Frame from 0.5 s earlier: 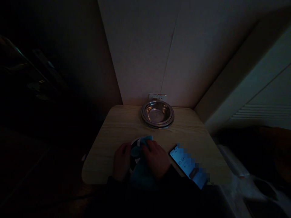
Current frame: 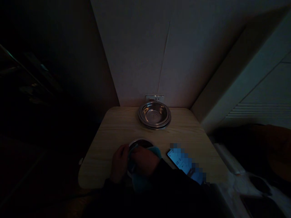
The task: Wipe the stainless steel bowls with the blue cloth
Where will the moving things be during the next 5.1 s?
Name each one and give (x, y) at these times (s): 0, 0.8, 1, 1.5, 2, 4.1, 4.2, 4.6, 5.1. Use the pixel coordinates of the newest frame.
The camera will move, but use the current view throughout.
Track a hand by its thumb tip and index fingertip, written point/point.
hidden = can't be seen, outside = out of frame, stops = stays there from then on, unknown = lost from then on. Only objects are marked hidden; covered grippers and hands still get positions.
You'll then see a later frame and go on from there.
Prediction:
blue cloth: (143, 170) (138, 164) (141, 166) (148, 163) (149, 166) (136, 166) (136, 168) (137, 158) (141, 161)
small stainless steel bowl: (141, 154) (143, 152) (144, 155) (143, 152) (142, 153) hidden hidden (144, 148) hidden
left hand: (129, 145)/(132, 147) (123, 147)/(128, 148) (122, 145)/(129, 151) (120, 143)/(133, 147) (126, 150)/(130, 151) unknown
right hand: (135, 161)/(131, 160) (131, 156)/(127, 152) (130, 157)/(127, 153) (131, 164)/(128, 161) (129, 162)/(126, 159) (129, 150)/(128, 148) (130, 147)/(129, 144) (138, 135)/(136, 135) (128, 159)/(126, 158)

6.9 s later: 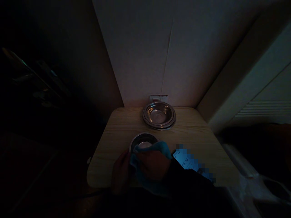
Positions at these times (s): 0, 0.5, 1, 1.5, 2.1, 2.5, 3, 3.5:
blue cloth: (150, 163) (146, 158) (151, 157) (149, 163) (151, 170) (150, 167) (149, 171) (158, 165)
small stainless steel bowl: (144, 149) (143, 152) (143, 156) (142, 159) (144, 156) (144, 155) (142, 151) (147, 154)
right hand: (140, 164)/(138, 159) (128, 157)/(125, 145) (147, 136)/(142, 133) (135, 150)/(129, 143) (161, 157)/(159, 141) (156, 143)/(153, 138) (158, 161)/(161, 146) (160, 165)/(162, 145)

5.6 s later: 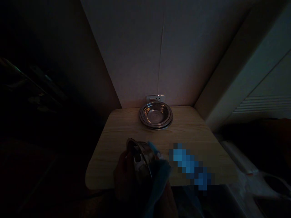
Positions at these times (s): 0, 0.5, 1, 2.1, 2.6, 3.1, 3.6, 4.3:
blue cloth: hidden hidden (162, 171) hidden (146, 155) (153, 167) (165, 154) (155, 158)
small stainless steel bowl: (142, 162) (146, 169) (150, 177) (148, 163) (145, 162) (141, 162) (139, 162) (120, 120)

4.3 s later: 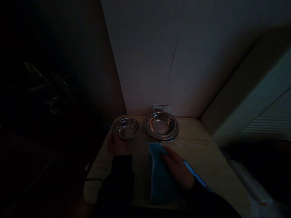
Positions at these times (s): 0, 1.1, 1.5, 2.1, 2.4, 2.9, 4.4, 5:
blue cloth: (160, 174) (163, 167) (160, 164) (160, 159) (166, 183) (166, 181) (149, 167) (159, 163)
small stainless steel bowl: (126, 128) (134, 120) stops
left hand: (116, 132)/(116, 130) (129, 123)/(126, 125) (155, 150)/(155, 148) (142, 146)/(141, 143) (149, 151)/(151, 150) (143, 143)/(137, 137) unknown
right hand: (162, 154)/(157, 147) (166, 148)/(163, 145) (172, 154)/(169, 135) (172, 153)/(166, 152) (172, 168)/(167, 170) (168, 162)/(167, 169) (166, 165)/(167, 166) (187, 167)/(184, 170)

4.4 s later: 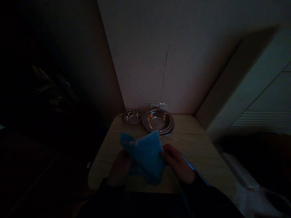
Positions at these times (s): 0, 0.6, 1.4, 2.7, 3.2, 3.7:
blue cloth: (145, 156) (153, 151) (153, 166) hidden (155, 161) (161, 171)
right hand: (160, 153)/(162, 155) (177, 153)/(176, 156) (173, 146)/(170, 150) (170, 148)/(166, 137) (162, 148)/(160, 137) (172, 145)/(167, 141)

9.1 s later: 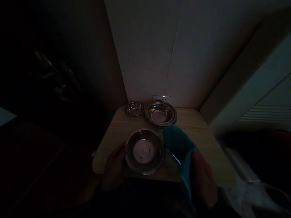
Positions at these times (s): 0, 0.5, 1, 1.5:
blue cloth: (182, 154) (146, 162) (147, 162) (148, 158)
left hand: (129, 144)/(129, 141) (132, 155)/(133, 155) (131, 152)/(132, 154) (132, 152)/(131, 154)
right hand: (193, 160)/(188, 144) (134, 176)/(131, 167) (140, 170)/(135, 166) (138, 168)/(136, 163)

